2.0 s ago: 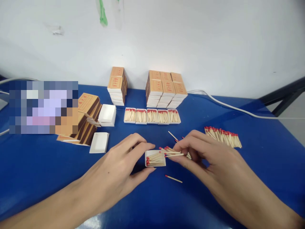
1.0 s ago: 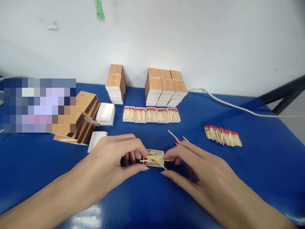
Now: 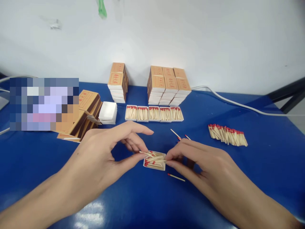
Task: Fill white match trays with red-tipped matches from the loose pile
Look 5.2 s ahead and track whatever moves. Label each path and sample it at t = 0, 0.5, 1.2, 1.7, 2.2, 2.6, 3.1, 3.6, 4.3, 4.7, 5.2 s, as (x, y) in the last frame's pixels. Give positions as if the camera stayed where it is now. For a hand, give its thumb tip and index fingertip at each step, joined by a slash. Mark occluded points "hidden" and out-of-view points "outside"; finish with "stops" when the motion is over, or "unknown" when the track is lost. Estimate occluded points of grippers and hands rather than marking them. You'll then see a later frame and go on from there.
white match tray: (155, 161) (152, 162) (153, 160) (155, 162) (150, 158) (153, 162) (155, 162) (160, 164) (156, 161) stops
left hand: (144, 150)/(154, 136) (150, 162)/(165, 145) (148, 162)/(158, 150) (149, 166)/(159, 149) (150, 167)/(149, 154) (152, 165)/(155, 159) (153, 163)/(156, 157) (153, 166)/(163, 160) (152, 164)/(158, 156) stops
right hand: (169, 159)/(167, 167) (166, 163)/(159, 167) (163, 163)/(160, 168) (151, 166)/(159, 157) (160, 164)/(158, 160) (163, 162)/(160, 166) (163, 163)/(162, 169) (178, 155)/(171, 149) (169, 158)/(163, 161) (165, 160)/(160, 160) (164, 164)/(162, 163)

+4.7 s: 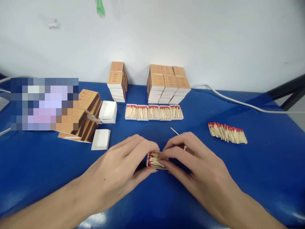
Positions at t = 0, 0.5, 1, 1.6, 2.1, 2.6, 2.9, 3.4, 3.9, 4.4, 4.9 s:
white match tray: (157, 160) (158, 160) (157, 160) (159, 161) (157, 147) (160, 155) (160, 156) (157, 151) (158, 152) (159, 155) (158, 152)
red-tipped match: (175, 132) (175, 132) (175, 132) (175, 132) (175, 132) (175, 132) (174, 129) (182, 132) (192, 135) (189, 134) (192, 139)
left hand: (153, 165)/(159, 157) (152, 164)/(159, 155) (155, 165)/(157, 164) (155, 164)/(157, 163) (146, 153)/(154, 151) (150, 158)/(157, 158) (150, 159)/(157, 158) (147, 156)/(152, 157) (148, 157)/(152, 156) (148, 158)/(153, 156) (146, 157)/(152, 158)
right hand: (165, 158)/(160, 158) (164, 162)/(163, 161) (167, 159)/(165, 163) (162, 160)/(161, 164) (193, 133)/(195, 130) (177, 131)/(179, 132) (171, 126)/(171, 129) (189, 125)/(186, 127) (196, 132)/(200, 134) (197, 132)/(199, 127) (201, 143)/(199, 140)

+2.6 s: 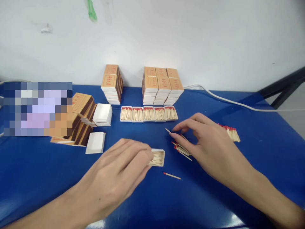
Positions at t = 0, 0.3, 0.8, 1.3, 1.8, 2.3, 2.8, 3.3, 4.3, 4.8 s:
white match tray: (155, 157) (155, 158) (152, 153) (153, 154) (154, 157) (153, 154) (151, 152) (152, 153) (155, 160) (156, 159)
bunch of red-tipped matches: (182, 150) (182, 150) (182, 150) (182, 150) (182, 150) (182, 150) (183, 146) (182, 145) (154, 158) (156, 159)
red-tipped match: (170, 132) (168, 131) (176, 133) (185, 136) (183, 135) (186, 140) hidden hidden hidden hidden
left hand: (145, 160)/(152, 160) (145, 161)/(152, 160) (143, 158)/(147, 159) (144, 159)/(147, 158) (143, 160)/(148, 158) (141, 159)/(147, 160) (140, 156)/(145, 156) (143, 157)/(145, 152) (146, 164)/(152, 152) (146, 163)/(152, 151)
right hand: (172, 133)/(175, 133) (166, 127)/(167, 131) (182, 126)/(180, 128) (190, 133)/(194, 135) (191, 132)/(194, 128) (195, 143)/(194, 140) (180, 147)/(184, 142) (181, 145)/(183, 148) (159, 161)/(153, 165) (160, 161)/(155, 160)

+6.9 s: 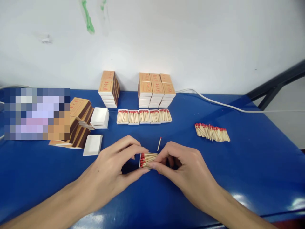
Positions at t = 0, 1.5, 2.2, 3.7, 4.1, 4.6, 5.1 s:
white match tray: (150, 161) (148, 164) (148, 163) (147, 163) (151, 169) (150, 169) (151, 166)
red-tipped match: (166, 175) (166, 175) (166, 175) (152, 168) hidden hidden hidden
left hand: (146, 164)/(149, 156) (144, 167)/(156, 151) (143, 169)/(143, 157) (142, 165)/(144, 159) (145, 165)/(146, 166) (147, 179)/(152, 153) (143, 168)/(150, 146)
right hand: (150, 162)/(160, 170) (164, 141)/(164, 143) (161, 146)/(161, 153) (163, 164)/(160, 170) (162, 167)/(157, 173) (162, 171)/(156, 178) (152, 167)/(150, 167)

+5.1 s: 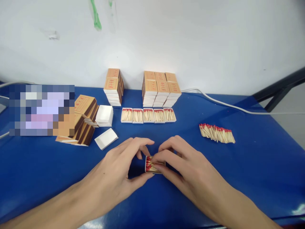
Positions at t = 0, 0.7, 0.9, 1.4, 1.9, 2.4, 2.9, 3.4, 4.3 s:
white match tray: (155, 165) (155, 162) (155, 163) (155, 159) (154, 154) (146, 143) (127, 137) (126, 131) (125, 129)
white match tray: (106, 139) (106, 139) (106, 139) (106, 139) (108, 137) (109, 135) (131, 170) (139, 164) (147, 169)
left hand: (147, 166)/(154, 144) (146, 166)/(153, 142) (145, 166)/(154, 141) (142, 157)/(152, 141) (134, 142)/(141, 137) (114, 141)/(101, 153) (119, 176)/(121, 189) (135, 170)/(132, 185) (153, 170)/(152, 155)
right hand: (156, 166)/(154, 166) (157, 159)/(155, 162) (158, 156)/(156, 160) (157, 156)/(157, 149) (155, 164)/(153, 146) (149, 153)/(145, 137) (129, 148)/(128, 131) (127, 141)/(132, 117) (195, 121)/(208, 114)

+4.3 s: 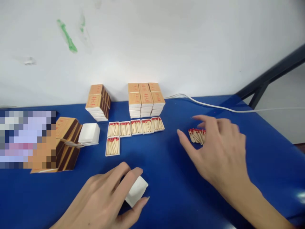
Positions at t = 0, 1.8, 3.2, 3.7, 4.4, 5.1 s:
white match tray: (136, 191) (134, 198) (137, 195) stops
large pile of red-tipped matches: (203, 136) (181, 144) stops
small bunch of red-tipped matches: hidden (170, 158) (162, 163) (162, 163) (161, 163) (163, 164)
left hand: (141, 192)/(141, 173) (128, 202)/(138, 179) (135, 207)/(138, 184) (135, 207)/(137, 186) (132, 206)/(138, 183) (131, 205)/(138, 183)
right hand: (182, 130)/(195, 120) (184, 169)/(182, 160) (168, 163)/(168, 168) (168, 161)/(168, 167) (166, 163)/(167, 169) (161, 155)/(163, 160)

